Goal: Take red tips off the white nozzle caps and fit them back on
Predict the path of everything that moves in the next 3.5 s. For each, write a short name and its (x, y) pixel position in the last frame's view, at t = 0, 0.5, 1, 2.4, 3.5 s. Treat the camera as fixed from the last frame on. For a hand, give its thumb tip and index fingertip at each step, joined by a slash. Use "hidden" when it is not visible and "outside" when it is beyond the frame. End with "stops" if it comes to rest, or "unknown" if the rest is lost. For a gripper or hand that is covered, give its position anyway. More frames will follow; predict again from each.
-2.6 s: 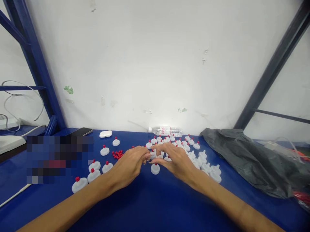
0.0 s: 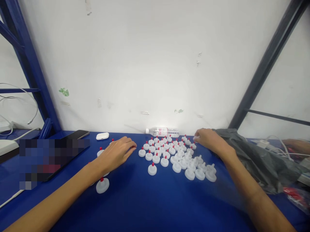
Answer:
white nozzle cap: hidden (160, 149) (155, 156) hidden hidden
left hand: (134, 148)/(136, 149) (141, 150)/(145, 149) (145, 156)/(149, 157) (130, 145)/(132, 149) (118, 151)/(118, 156)

